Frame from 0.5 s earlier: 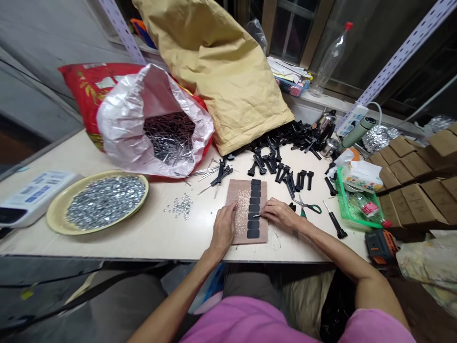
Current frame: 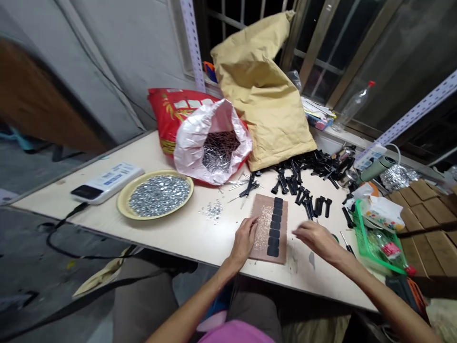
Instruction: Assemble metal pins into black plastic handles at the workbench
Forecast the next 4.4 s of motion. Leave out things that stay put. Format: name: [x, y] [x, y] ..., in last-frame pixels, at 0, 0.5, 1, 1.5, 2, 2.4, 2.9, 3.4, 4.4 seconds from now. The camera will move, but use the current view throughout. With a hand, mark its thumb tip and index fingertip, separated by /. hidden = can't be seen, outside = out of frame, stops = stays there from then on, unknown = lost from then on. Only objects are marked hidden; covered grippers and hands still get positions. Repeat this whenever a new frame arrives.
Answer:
black plastic handle with metal pin: [248, 190] [255, 183] [263, 175] [266, 201] [270, 211] [281, 220] [280, 226] [280, 227] [285, 231]
left hand: [254, 223]/[260, 218] [223, 203]/[227, 205] [218, 199]/[223, 199] [231, 195]/[231, 197] [240, 201]/[240, 203] [246, 206]/[243, 209] [249, 210]/[247, 213] [250, 211]/[248, 214] [267, 219]/[264, 222]
right hand: [299, 235]/[293, 239] [234, 194]/[236, 198] [273, 158]/[271, 159] [252, 196]/[246, 197] [251, 205]/[244, 205] [253, 210]/[249, 211] [254, 214]/[251, 218] [254, 216]/[251, 219] [268, 228]/[268, 221]

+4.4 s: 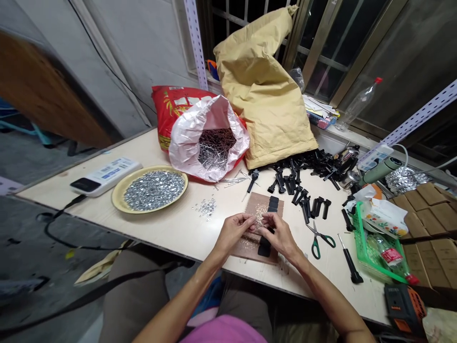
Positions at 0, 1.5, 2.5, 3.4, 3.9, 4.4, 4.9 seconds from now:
black plastic handle with metal pin: [277, 231] [299, 224] hidden hidden hidden hidden hidden
black plastic handle with metal pin: [253, 181] [253, 181] [253, 181] [255, 176] [252, 182] [255, 201] [262, 207]
left hand: [257, 218]/[256, 220] [252, 222]/[252, 215] [248, 224]/[252, 216] [211, 196]/[217, 193] [212, 193]/[219, 196] [230, 194]/[227, 195] [234, 199]/[229, 200]
right hand: [259, 227]/[260, 219] [276, 223]/[272, 228] [368, 325]/[361, 311] [248, 183]/[249, 187] [248, 180]/[239, 178] [244, 198]/[233, 196] [246, 203]/[237, 202]

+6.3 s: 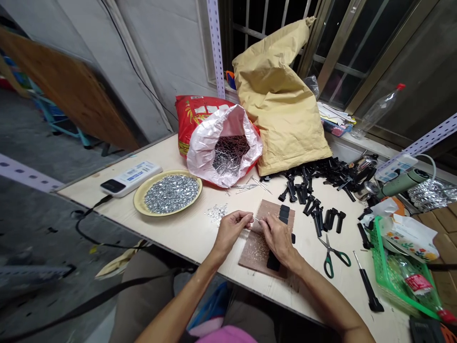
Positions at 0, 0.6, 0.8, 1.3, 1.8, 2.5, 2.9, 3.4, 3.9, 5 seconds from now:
black plastic handle with metal pin: [286, 234] [273, 233] [270, 229] [275, 229] [292, 237] [295, 234] [291, 240] stops
left hand: [254, 215]/[253, 218] [255, 219]/[253, 223] [256, 219]/[254, 223] [257, 221]/[252, 231] stops
right hand: [261, 220]/[259, 224] [256, 222]/[261, 237] [256, 226]/[260, 230] [263, 226]/[263, 232] [263, 226]/[264, 232] [264, 226]/[263, 235] [262, 227]/[261, 229] [260, 227]/[260, 236] [258, 226]/[258, 229] [258, 228]/[259, 233]

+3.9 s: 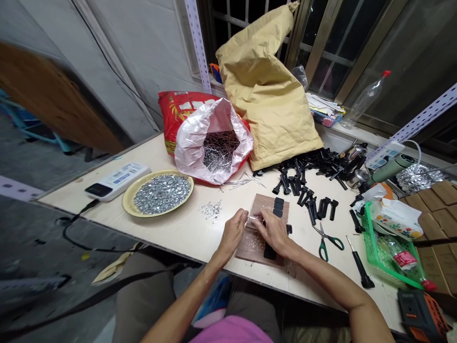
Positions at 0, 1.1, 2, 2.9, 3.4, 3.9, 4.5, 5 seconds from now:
black plastic handle with metal pin: [283, 227] [283, 230] [287, 223] [286, 229] [273, 226] [270, 222] [272, 219] [272, 219]
right hand: [253, 218]/[253, 222] [253, 220]/[254, 225] [258, 219]/[260, 227] [257, 221]/[254, 226] [254, 219]/[258, 232] [258, 219]/[258, 223] [262, 216]/[259, 218] [263, 215]/[259, 218]

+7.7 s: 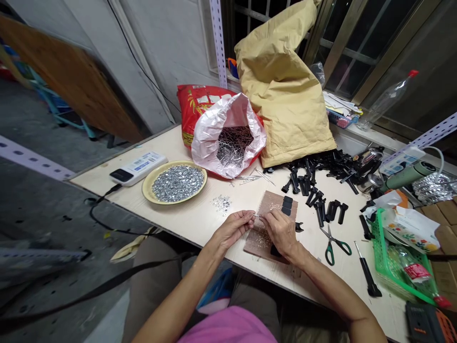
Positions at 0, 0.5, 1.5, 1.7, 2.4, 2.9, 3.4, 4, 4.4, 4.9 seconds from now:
black plastic handle with metal pin: [291, 226] [289, 228] [288, 232] [288, 232] [279, 235] [281, 247] [277, 242] [275, 242] [253, 234] [243, 249]
left hand: [255, 215]/[253, 216] [255, 216]/[252, 217] [256, 215]/[253, 216] [257, 216]/[254, 216] [259, 216]/[256, 215] [258, 214]/[255, 215] [259, 212]/[255, 214] [257, 211]/[260, 210] [261, 211]/[265, 210] [263, 215]/[267, 213]
right hand: [261, 216]/[262, 220] [259, 217]/[259, 220] [261, 217]/[260, 223] [261, 218]/[260, 221] [261, 217]/[260, 224] [257, 217]/[257, 229] [259, 216]/[258, 228] [261, 214]/[263, 218] [262, 203]/[262, 198] [265, 203]/[263, 210]

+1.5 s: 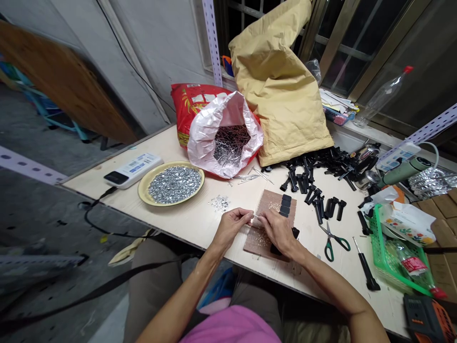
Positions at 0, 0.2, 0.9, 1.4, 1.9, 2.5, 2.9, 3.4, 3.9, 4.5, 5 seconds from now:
black plastic handle with metal pin: [288, 230] [288, 230] [279, 233] [280, 245] [277, 241] [274, 240] [252, 233] [243, 248] [238, 252] [238, 250] [240, 246]
left hand: [255, 214]/[253, 215] [256, 215]/[253, 215] [258, 214]/[255, 214] [257, 213]/[254, 214] [258, 211]/[254, 213] [256, 210]/[259, 209] [260, 210]/[264, 209] [262, 214]/[267, 212] [261, 220]/[266, 217] [257, 232]/[264, 220] [260, 226]/[269, 219]
right hand: [260, 216]/[259, 221] [260, 216]/[259, 220] [260, 216]/[259, 223] [256, 216]/[257, 228] [258, 215]/[258, 227] [260, 213]/[263, 217] [261, 202]/[261, 197] [264, 202]/[262, 209] [268, 212]/[263, 213] [270, 217]/[269, 224] [273, 216]/[270, 221]

